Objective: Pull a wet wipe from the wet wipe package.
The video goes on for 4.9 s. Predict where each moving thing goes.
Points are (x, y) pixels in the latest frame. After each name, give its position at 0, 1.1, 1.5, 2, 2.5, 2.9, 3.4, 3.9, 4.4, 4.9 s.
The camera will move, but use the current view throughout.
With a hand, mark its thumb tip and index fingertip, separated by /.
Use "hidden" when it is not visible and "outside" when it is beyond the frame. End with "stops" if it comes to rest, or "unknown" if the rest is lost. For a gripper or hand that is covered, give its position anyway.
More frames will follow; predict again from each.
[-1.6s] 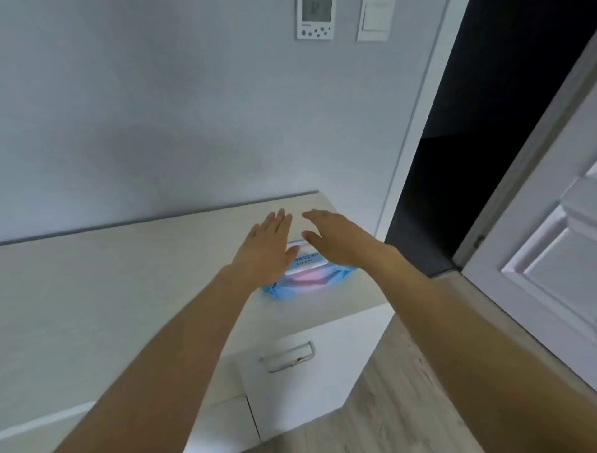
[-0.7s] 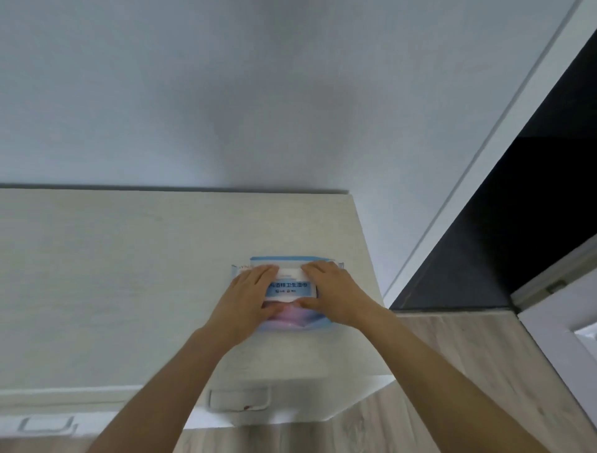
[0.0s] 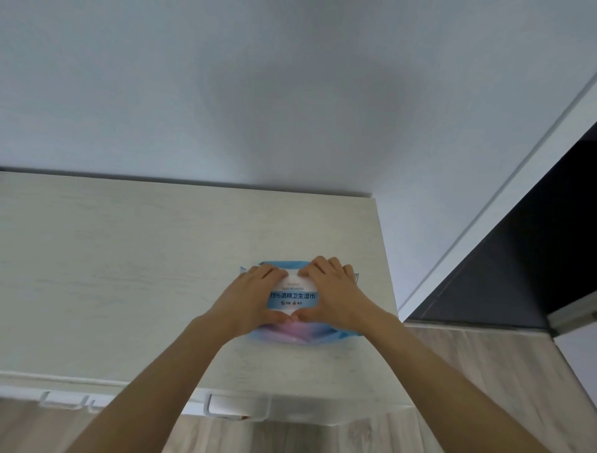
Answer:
left hand: (295, 314)/(289, 269) (270, 308)/(266, 284) (316, 301)/(290, 289) (323, 292)/(300, 286) (282, 302)/(288, 281) (276, 291)/(271, 286) (267, 316)/(259, 276) (276, 316)/(262, 282) (277, 316)/(264, 284) (278, 315)/(262, 288)
right hand: (287, 314)/(298, 271) (314, 245)/(318, 244) (319, 262)/(315, 265) (323, 263)/(316, 263) (319, 280)/(315, 269) (310, 292)/(315, 267) (307, 298)/(312, 269) (293, 288)/(293, 290) (286, 288)/(289, 276) (295, 280)/(297, 287)

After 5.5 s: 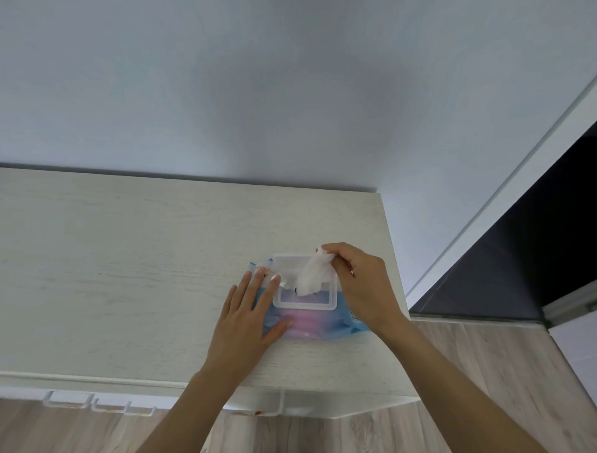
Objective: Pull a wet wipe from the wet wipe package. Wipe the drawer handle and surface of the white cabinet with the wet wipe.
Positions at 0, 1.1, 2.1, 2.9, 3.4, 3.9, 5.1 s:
white wet wipe: (314, 273) (372, 237) (350, 262) (293, 320) outside outside (248, 405)
left hand: (294, 313)/(276, 279) (331, 321)/(327, 298) (314, 343)/(301, 324) (280, 282)/(283, 271) (77, 434)/(46, 450) outside (212, 452)/(235, 412)
right hand: (334, 255)/(320, 246) (404, 215)/(393, 204) (360, 231)/(359, 236) (294, 280)/(286, 286) (113, 426)/(132, 443) outside outside/(260, 409)

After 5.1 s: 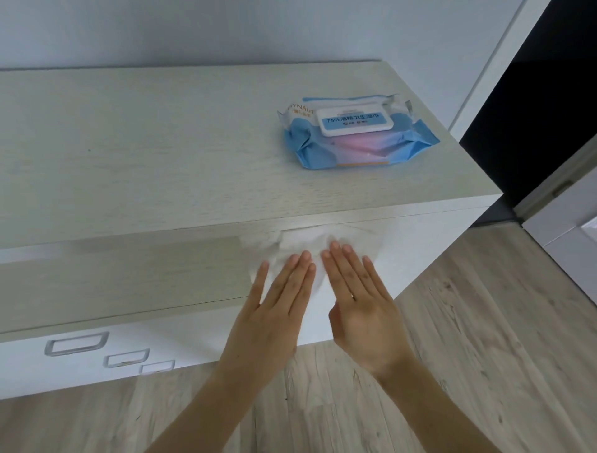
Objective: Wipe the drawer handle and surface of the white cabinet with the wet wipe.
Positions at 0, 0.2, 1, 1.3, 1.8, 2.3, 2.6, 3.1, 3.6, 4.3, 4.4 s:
white wet wipe: (312, 254) (305, 253) (309, 263) (304, 264) (301, 262) (287, 257) (322, 254) (298, 255) (301, 255) (316, 253) (322, 252)
left hand: (281, 316)/(301, 261) (277, 311)/(288, 257) (298, 261)/(297, 260) (292, 261)/(291, 259) (291, 263)/(291, 256) (283, 263)/(284, 252) (302, 262)/(309, 246) (280, 260)/(285, 250) (284, 273)/(286, 254) (313, 274)/(307, 255) (320, 278)/(314, 256)
right hand: (346, 302)/(329, 251) (321, 295)/(306, 252) (324, 257)/(322, 254) (313, 256)/(315, 257) (310, 265)/(311, 257) (294, 260)/(299, 260) (341, 253)/(340, 247) (310, 261)/(310, 247) (316, 268)/(314, 247) (335, 267)/(330, 251) (342, 268)/(338, 251)

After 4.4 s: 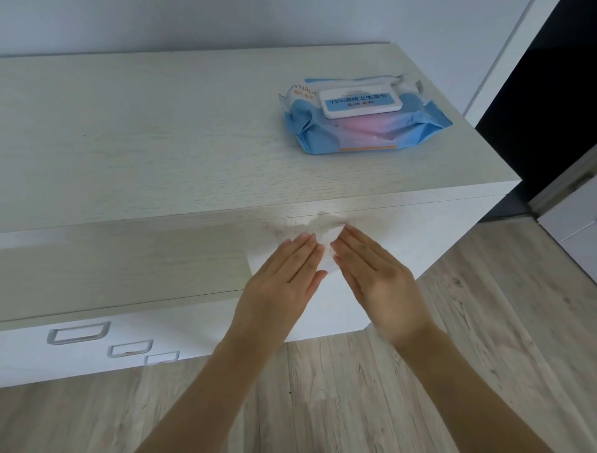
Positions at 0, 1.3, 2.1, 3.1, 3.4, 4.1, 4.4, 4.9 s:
white wet wipe: (324, 241) (319, 240) (310, 246) (228, 269) (74, 337) (14, 375) (66, 337) (64, 339)
left hand: (321, 268)/(315, 245) (315, 260)/(303, 243) (285, 253)/(281, 237) (218, 262)/(212, 257) (56, 338)/(34, 335) outside (46, 346)/(48, 341) (56, 344)/(55, 336)
right hand: (345, 259)/(341, 240) (337, 251)/(338, 235) (338, 248)/(335, 236) (238, 258)/(234, 259) (107, 326)/(103, 329) (45, 375)/(35, 373) (88, 338)/(82, 339) (63, 346)/(79, 334)

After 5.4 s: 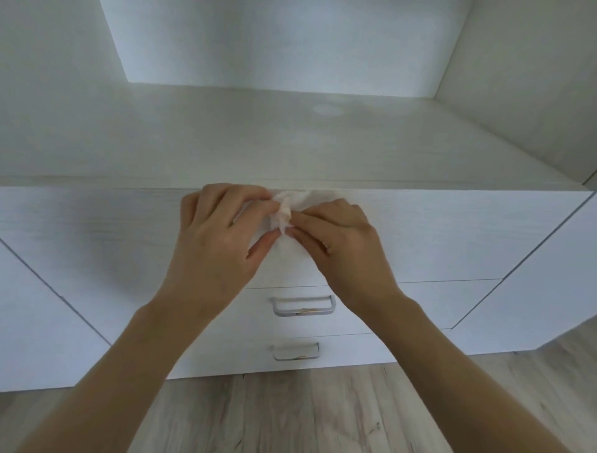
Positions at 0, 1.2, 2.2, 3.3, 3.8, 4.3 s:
white wet wipe: (287, 211) (322, 217) (308, 226) (315, 227) (300, 224) (335, 227)
left hand: (281, 222)/(271, 204) (303, 224)/(299, 213) (293, 211)/(287, 208) (301, 218)/(297, 207) (291, 215)/(287, 206) (323, 210)/(313, 210)
right hand: (292, 227)/(289, 215) (348, 223)/(346, 216) (331, 222)/(324, 219) (343, 222)/(337, 213) (320, 216)/(317, 211) (352, 216)/(350, 211)

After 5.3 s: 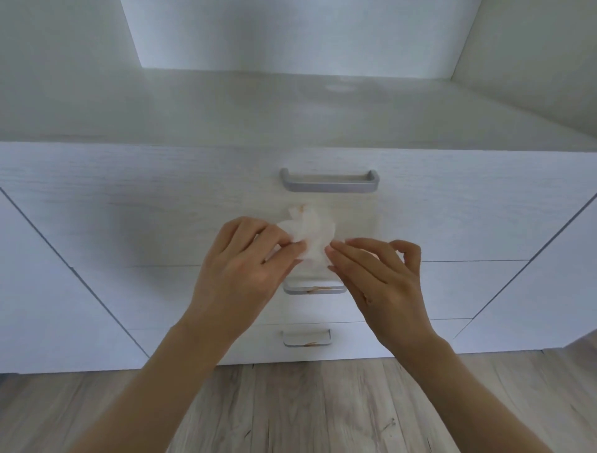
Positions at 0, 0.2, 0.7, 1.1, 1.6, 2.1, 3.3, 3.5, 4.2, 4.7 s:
white wet wipe: (310, 235) (310, 274) (298, 279) (318, 281) (321, 284) (302, 285) (300, 287) (315, 289) (306, 288) (327, 303)
left hand: (296, 239)/(292, 234) (293, 279)/(299, 275) (299, 295)/(296, 284) (308, 296)/(307, 288) (297, 291)/(305, 285) (286, 295)/(285, 285) (291, 285)/(286, 287) (297, 288)/(298, 283) (289, 287)/(288, 279) (321, 288)/(320, 285)
right hand: (336, 253)/(331, 244) (333, 290)/(329, 281) (302, 292)/(304, 277) (329, 289)/(328, 286) (334, 286)/(335, 284) (312, 288)/(317, 287) (305, 296)/(301, 284) (337, 292)/(333, 281) (323, 293)/(321, 284) (341, 291)/(339, 280)

